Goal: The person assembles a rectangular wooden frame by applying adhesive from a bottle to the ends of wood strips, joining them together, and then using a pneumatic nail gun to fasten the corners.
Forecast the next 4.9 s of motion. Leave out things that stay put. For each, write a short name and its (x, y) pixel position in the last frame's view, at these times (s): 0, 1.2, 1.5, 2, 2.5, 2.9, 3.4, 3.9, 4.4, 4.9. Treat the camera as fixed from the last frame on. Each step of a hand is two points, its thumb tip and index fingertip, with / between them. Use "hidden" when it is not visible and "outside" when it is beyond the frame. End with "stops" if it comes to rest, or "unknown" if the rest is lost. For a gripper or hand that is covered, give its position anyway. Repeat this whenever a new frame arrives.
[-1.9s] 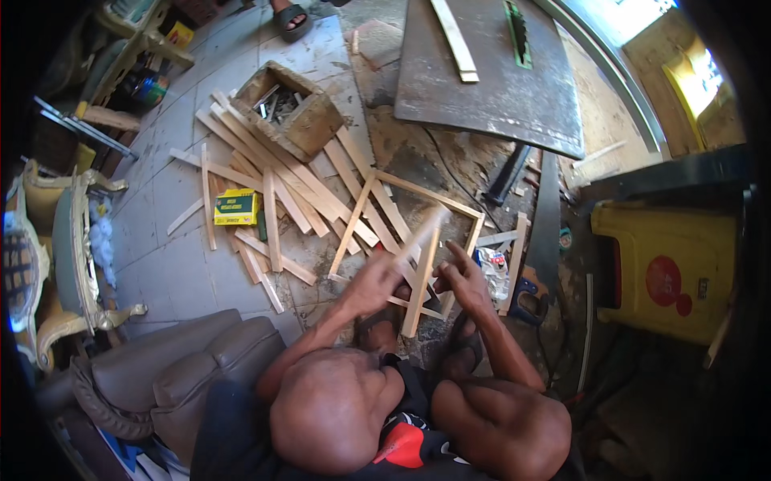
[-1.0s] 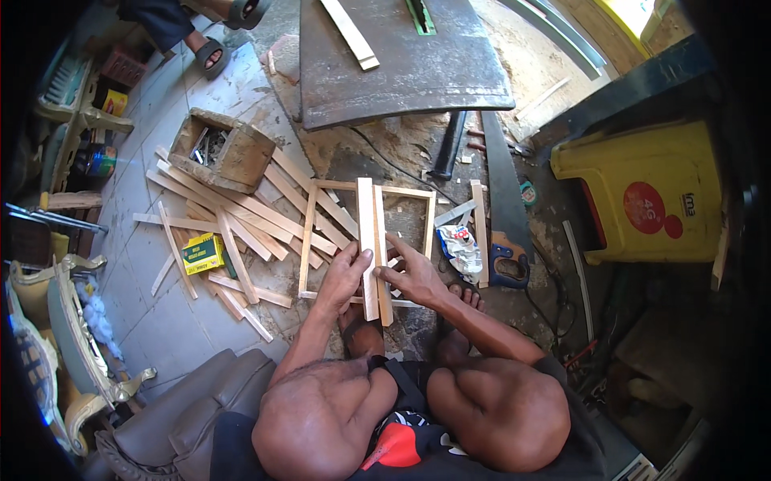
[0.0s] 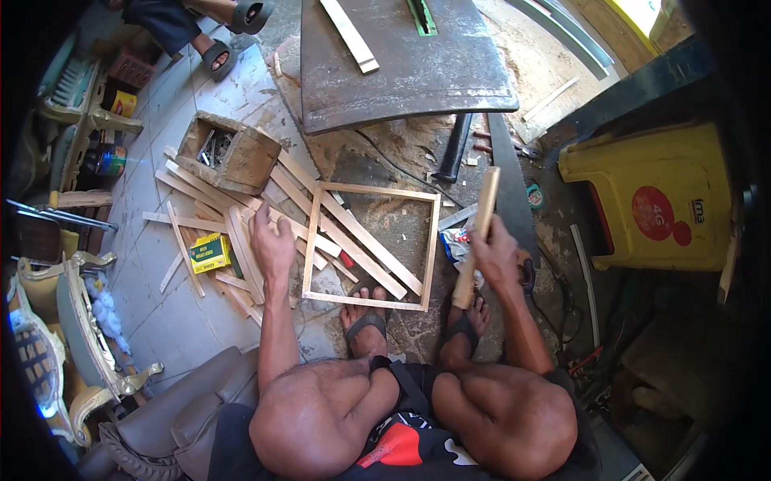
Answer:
pale wood strip: (477, 238) (443, 258) (440, 256) (441, 257) (443, 256) (443, 256) (446, 256) (437, 257) stops
notched wood strip: (348, 31) (299, 232) (316, 231) (316, 234) (316, 233) (316, 234) (316, 235) (316, 240) stops
notched wood strip: (354, 40) (354, 40) (354, 40) (354, 40) (354, 40) (354, 40) (354, 40) (256, 239) (377, 175) (376, 187)
left hand: (279, 219)/(262, 202) (309, 271)/(297, 258) (318, 256)/(308, 236) (318, 262)/(310, 243) (318, 261)/(311, 247) (319, 265)/(312, 253) (323, 258)/(307, 243) (269, 231)/(256, 229) (333, 194)/(307, 176) (329, 197)/(320, 183)
right hand: (472, 230)/(478, 225) (436, 248)/(444, 238) (435, 248)/(446, 234) (436, 250)/(447, 236) (438, 249)/(447, 237) (438, 248)/(447, 239) (433, 248)/(448, 238) (430, 233)/(442, 204) (411, 186)/(399, 171) (403, 196)/(396, 180)

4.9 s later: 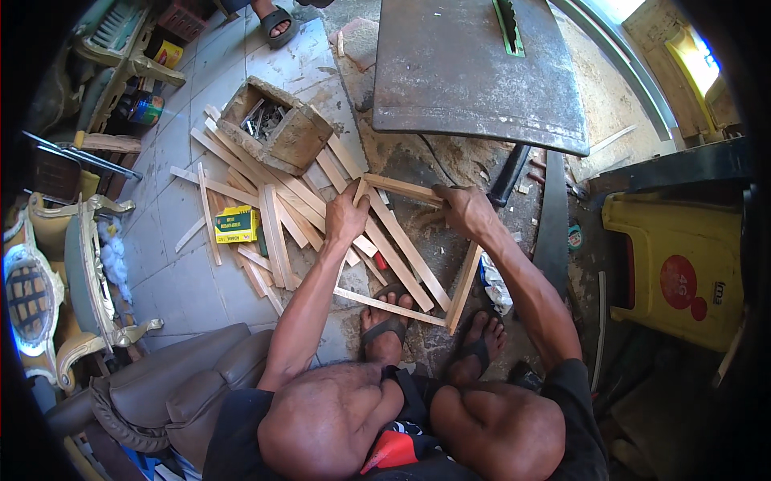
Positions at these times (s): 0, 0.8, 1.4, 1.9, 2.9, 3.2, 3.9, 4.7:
notched wood strip: (348, 236) (341, 235) (342, 236) (334, 239) (335, 244) (339, 248) (340, 252) (336, 257)
notched wood strip: (416, 192) (430, 196) (427, 195) (427, 197) (429, 196) (433, 195) (450, 203) hidden
left hand: (366, 195)/(358, 178) (360, 196)/(356, 177) (361, 197)/(354, 173) (354, 199)/(346, 178) (352, 195)/(342, 188) (358, 200)/(353, 189) (359, 206)/(351, 204) (355, 204)/(349, 197)
right hand: (442, 207)/(438, 190) (470, 245)/(485, 221) (474, 239)/(487, 213) (468, 243)/(483, 209) (473, 249)/(482, 219) (473, 249)/(480, 222) (475, 250)/(484, 229) (472, 253)/(480, 238)

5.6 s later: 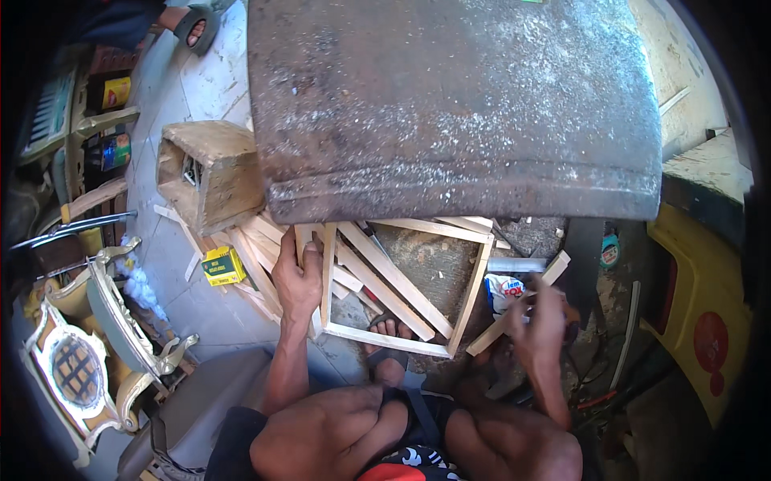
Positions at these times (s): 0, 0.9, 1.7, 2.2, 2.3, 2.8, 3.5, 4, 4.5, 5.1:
pale wood strip: (518, 303) hidden hidden hidden hidden hidden outside stops
notched wood strip: (308, 277) (393, 340) (408, 347) (413, 350) (414, 350) (420, 351) (396, 221) (403, 194) (403, 316) (374, 336)
notched wood strip: (452, 221) (452, 221) (452, 221) (452, 221) (452, 221) (452, 221) (452, 221) (416, 207) (432, 359) (398, 381)
white and blue glue pouch: (506, 295) (499, 344) (470, 373) (473, 367) (473, 369) (473, 367) (503, 346) (510, 343) (513, 356) (493, 373)
left hand: (315, 244)/(307, 225) (407, 339)/(420, 314) (423, 357)/(434, 326) (426, 361)/(433, 328) (428, 361)/(434, 329) (432, 361)/(441, 329) (437, 218)/(445, 200) (443, 195)/(448, 187) (413, 310)/(430, 300) (402, 326)/(402, 292)
right hand: (518, 303)/(544, 272) (509, 344)/(511, 305) (457, 362)/(457, 339) (467, 354)/(465, 335) (469, 354)/(467, 336) (471, 354)/(473, 341) (501, 335)/(510, 314) (510, 334)/(519, 310) (507, 351)/(514, 326) (483, 367)/(487, 345)

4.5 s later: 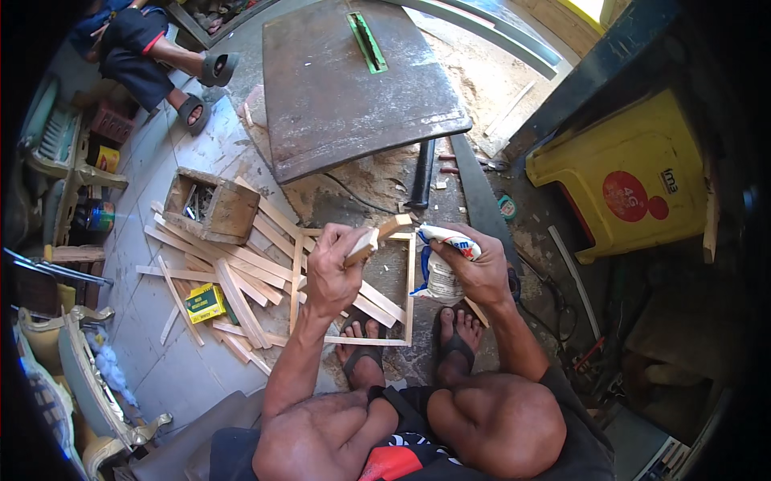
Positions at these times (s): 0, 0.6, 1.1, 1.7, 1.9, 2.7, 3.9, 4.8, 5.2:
notched wood strip: (357, 253) (339, 276) (314, 265) (294, 268) (292, 267) (290, 269) (324, 278) (333, 241) (333, 242)
notched wood strip: (376, 233) (360, 261) (329, 255) (298, 246) (297, 246) (294, 249) (342, 249) (393, 238) (385, 239)
white and blue glue pouch: (446, 260) (434, 270) (413, 317) (396, 299) (392, 301) (407, 298) (431, 228) (465, 238) (465, 238)
left hand: (363, 251)/(369, 229) (356, 251)/(352, 236) (312, 222)/(313, 217) (254, 225)/(256, 223) (253, 225)/(253, 224) (257, 230)/(257, 228) (339, 269)/(336, 240) (354, 236)/(346, 224) (354, 237)/(346, 227)
right hand: (434, 246)/(431, 230) (420, 256)/(415, 240) (413, 321)/(397, 309) (401, 304)/(387, 287) (393, 305)/(386, 289) (403, 301)/(393, 284) (431, 227)/(432, 219) (428, 266)/(412, 223) (423, 269)/(402, 231)

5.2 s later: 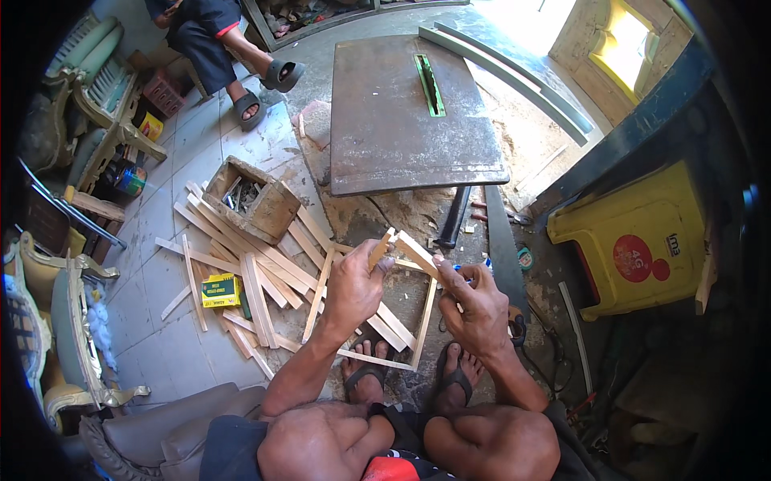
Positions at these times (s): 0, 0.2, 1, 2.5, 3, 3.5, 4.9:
notched wood strip: (371, 259) (374, 260) (317, 261) (332, 286) (335, 288) (335, 293) (366, 307)
notched wood strip: (428, 261) (428, 262) (394, 270) (404, 313) (404, 316) (401, 315) (422, 319)
left hand: (392, 258)/(385, 248) (394, 258)/(387, 245) (374, 259)/(362, 226) (384, 293)/(389, 270) (383, 298)/(395, 276) (384, 302)/(396, 279) (389, 318)/(402, 296)
right hand: (448, 297)/(438, 259) (446, 298)/(437, 260) (389, 288)/(393, 258) (397, 310)/(401, 285) (395, 312)/(401, 289) (395, 313)/(399, 290) (507, 410)/(524, 402)

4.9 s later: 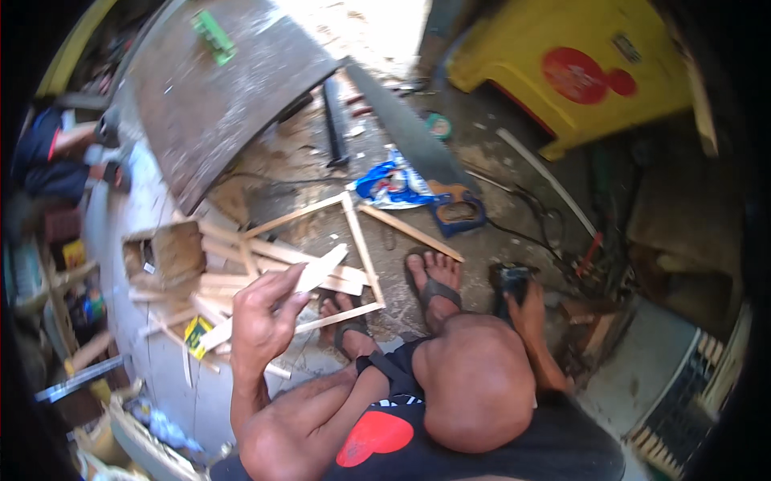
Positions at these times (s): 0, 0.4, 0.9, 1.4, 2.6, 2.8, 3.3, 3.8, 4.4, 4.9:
notched wood strip: (272, 301) (259, 309) (256, 316) (261, 311) (262, 311) (256, 309) (230, 305) (249, 291) (243, 270) (256, 300)
notched wood strip: (337, 274) (326, 279) (321, 294) (324, 291) (323, 286) (313, 285) (291, 257) (289, 246) (278, 219) (270, 171)
blue pneumatic nail gun: (514, 286) (520, 284) (420, 255) (342, 289) (349, 281) (435, 245) (480, 322) (480, 322) hidden hidden
left hand: (302, 295)/(302, 264) (310, 298)/(310, 266) (323, 293)/(322, 264) (322, 294)/(322, 266) (321, 295)/(314, 260) (311, 287)/(301, 252) (238, 295)/(242, 257) (259, 299)/(256, 257) (243, 266)/(235, 234) (211, 271)/(212, 232)
right hand: (511, 292)/(525, 275) (534, 309)/(538, 305) (468, 279)/(451, 248) (406, 297)/(375, 258) (412, 281)/(389, 250) (456, 269)/(446, 248) (495, 288)/(491, 271) (297, 272)/(246, 253) (298, 272)/(251, 260) (263, 276)/(209, 262)

